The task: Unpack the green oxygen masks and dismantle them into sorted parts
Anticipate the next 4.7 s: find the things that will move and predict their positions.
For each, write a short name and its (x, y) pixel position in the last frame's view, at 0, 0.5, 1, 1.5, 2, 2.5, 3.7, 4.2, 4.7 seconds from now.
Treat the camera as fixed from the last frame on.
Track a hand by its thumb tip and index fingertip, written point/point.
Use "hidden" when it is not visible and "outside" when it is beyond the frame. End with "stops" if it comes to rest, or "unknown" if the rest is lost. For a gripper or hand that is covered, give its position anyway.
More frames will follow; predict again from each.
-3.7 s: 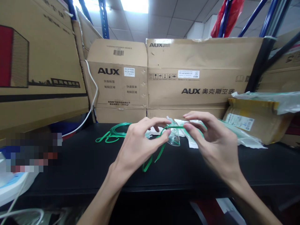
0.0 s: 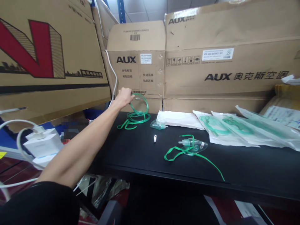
clear oxygen mask with green strap: (193, 146) (193, 146) (216, 143) (219, 144) (223, 142) hidden (207, 143) (204, 148) (208, 139)
coiled green oxygen tubing: (139, 106) (154, 70) (190, 114) (183, 150) (183, 149) (183, 153) (179, 145) (179, 146) (184, 146)
left hand: (136, 96)/(134, 94) (137, 67)/(139, 64) (166, 104)/(167, 104) (162, 132)/(161, 135) (159, 138)/(164, 134) (169, 135)/(173, 136) (175, 155)/(178, 152) (175, 152)/(178, 157) (179, 143)/(184, 143)

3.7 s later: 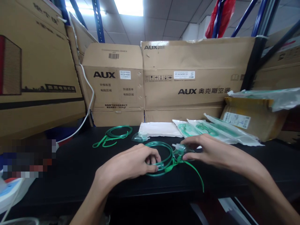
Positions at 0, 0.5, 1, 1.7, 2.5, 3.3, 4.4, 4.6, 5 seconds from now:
clear oxygen mask with green strap: (183, 151) (180, 157) (183, 148) (180, 152) (174, 148) (176, 157) (174, 163) (174, 164) (173, 166)
left hand: (157, 169)/(160, 165) (157, 166)/(160, 171) (159, 156)/(164, 155) (163, 155)/(168, 152) (161, 148)/(160, 150) (164, 153)/(164, 154) (156, 159)/(161, 164) (157, 160)/(161, 166) (156, 163)/(161, 167)
right hand: (183, 157)/(181, 145) (180, 164)/(177, 150) (182, 154)/(179, 140) (175, 160)/(172, 151) (167, 155)/(167, 146) (170, 160)/(169, 152) (168, 169)/(166, 158) stops

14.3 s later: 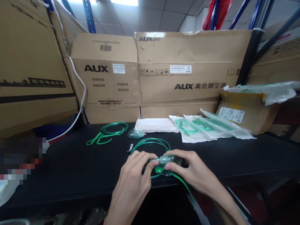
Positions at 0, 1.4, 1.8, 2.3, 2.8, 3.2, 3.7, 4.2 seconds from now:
left hand: (153, 160)/(157, 163) (153, 162)/(156, 169) (152, 163)/(157, 170) (156, 162)/(160, 160) (152, 160)/(157, 163) (152, 160)/(159, 163) (153, 161)/(159, 163) (156, 167)/(161, 160)
right hand: (163, 165)/(163, 160) (162, 172)/(160, 163) (161, 170)/(160, 166) (164, 163)/(162, 158) (164, 162)/(165, 161) (164, 162)/(165, 160) (163, 163)/(165, 159) (171, 167)/(169, 156)

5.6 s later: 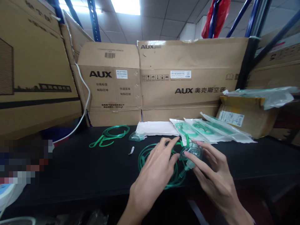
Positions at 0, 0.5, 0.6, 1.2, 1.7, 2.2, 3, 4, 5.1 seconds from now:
clear oxygen mask with green strap: (191, 154) (191, 152) (190, 153) (190, 152) (190, 152) (186, 151) (183, 149) (180, 141) (161, 156)
coiled green oxygen tubing: (162, 166) (162, 166) (162, 166) (162, 166) (162, 166) (162, 166) (167, 170) (181, 159) (179, 146)
left hand: (177, 155)/(182, 138) (159, 144)/(162, 143) (155, 142)/(160, 141) (154, 143)/(156, 143) (153, 145)/(156, 147) (154, 169)/(160, 169) (170, 197)/(166, 189) (156, 176)/(153, 175) (158, 157)/(161, 146)
right hand: (196, 163)/(188, 155) (197, 162)/(187, 151) (195, 162)/(185, 151) (196, 160)/(184, 151) (195, 160)/(184, 150) (198, 164)/(180, 148) (196, 187)/(189, 197) (189, 161)/(186, 159) (185, 151)/(182, 158)

